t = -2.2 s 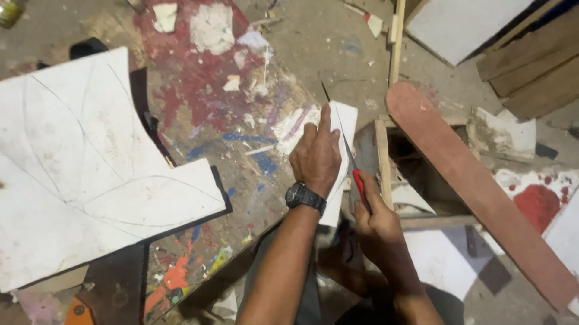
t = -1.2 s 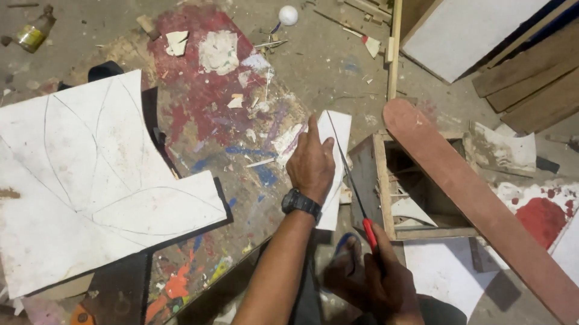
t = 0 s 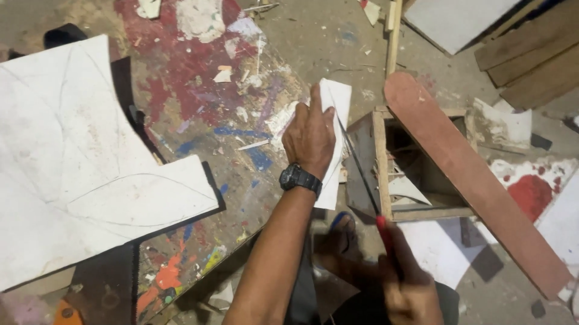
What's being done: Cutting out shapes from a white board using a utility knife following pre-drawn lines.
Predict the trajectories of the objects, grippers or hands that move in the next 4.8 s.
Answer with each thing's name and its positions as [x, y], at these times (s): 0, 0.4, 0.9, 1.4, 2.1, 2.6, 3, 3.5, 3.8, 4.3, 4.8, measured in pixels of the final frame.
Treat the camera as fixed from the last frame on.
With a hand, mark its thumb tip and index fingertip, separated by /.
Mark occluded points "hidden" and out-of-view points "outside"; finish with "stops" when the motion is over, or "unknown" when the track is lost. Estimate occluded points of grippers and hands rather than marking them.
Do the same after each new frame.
red-handled saw knife: [380, 220] [364, 183] [353, 164] [358, 176] [355, 170] [367, 203] [355, 166] [361, 174] [367, 192] [350, 159] [369, 206]
right hand: [386, 250]/[380, 215] [372, 228]/[372, 187] [360, 199]/[357, 166] [366, 213]/[360, 184] [362, 206]/[359, 171] [349, 259]/[366, 206] [361, 200]/[360, 164] [365, 209]/[365, 174] [376, 232]/[373, 195] [354, 190]/[354, 156] [375, 244]/[374, 208]

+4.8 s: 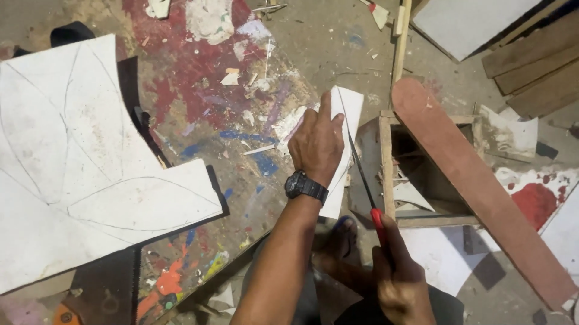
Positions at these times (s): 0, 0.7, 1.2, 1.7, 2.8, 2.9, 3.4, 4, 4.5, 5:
red-handled saw knife: [375, 213] [369, 195] [358, 165] [363, 192] [369, 214] [367, 206] [355, 168] [357, 175] [358, 192] [366, 247]
right hand: [382, 252]/[380, 215] [370, 236]/[370, 198] [358, 199]/[362, 166] [364, 225]/[367, 193] [372, 245]/[375, 213] [367, 242]/[373, 213] [349, 204]/[358, 171] [350, 207]/[363, 173] [354, 222]/[364, 192] [362, 283]/[377, 252]

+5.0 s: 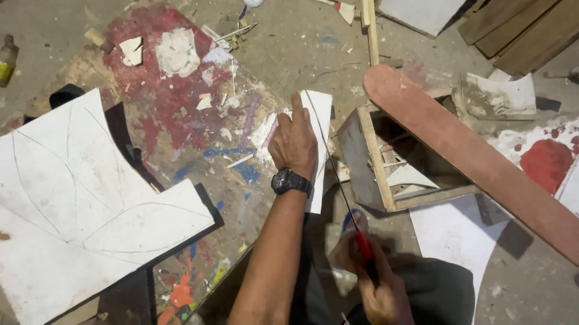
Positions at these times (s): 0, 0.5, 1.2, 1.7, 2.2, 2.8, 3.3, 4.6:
red-handled saw knife: [359, 235] [346, 208] [346, 204] [334, 169] [356, 220] [344, 184] [337, 164] [365, 237]
right hand: [360, 270]/[370, 238] [346, 239]/[351, 206] [348, 236]/[352, 203] [337, 199]/[339, 169] [356, 252]/[363, 221] [345, 217]/[349, 185] [340, 198]/[344, 168] [361, 267]/[373, 238]

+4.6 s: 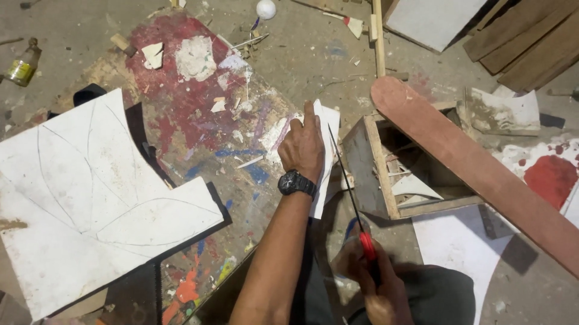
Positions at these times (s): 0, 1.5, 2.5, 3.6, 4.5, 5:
red-handled saw knife: [364, 236] [356, 213] [349, 219] [345, 221] [341, 187] [341, 177]
right hand: [359, 264]/[372, 237] [354, 244]/[363, 210] [347, 253]/[356, 222] [346, 248]/[352, 215] [340, 215]/[347, 185] [339, 207]/[344, 176]

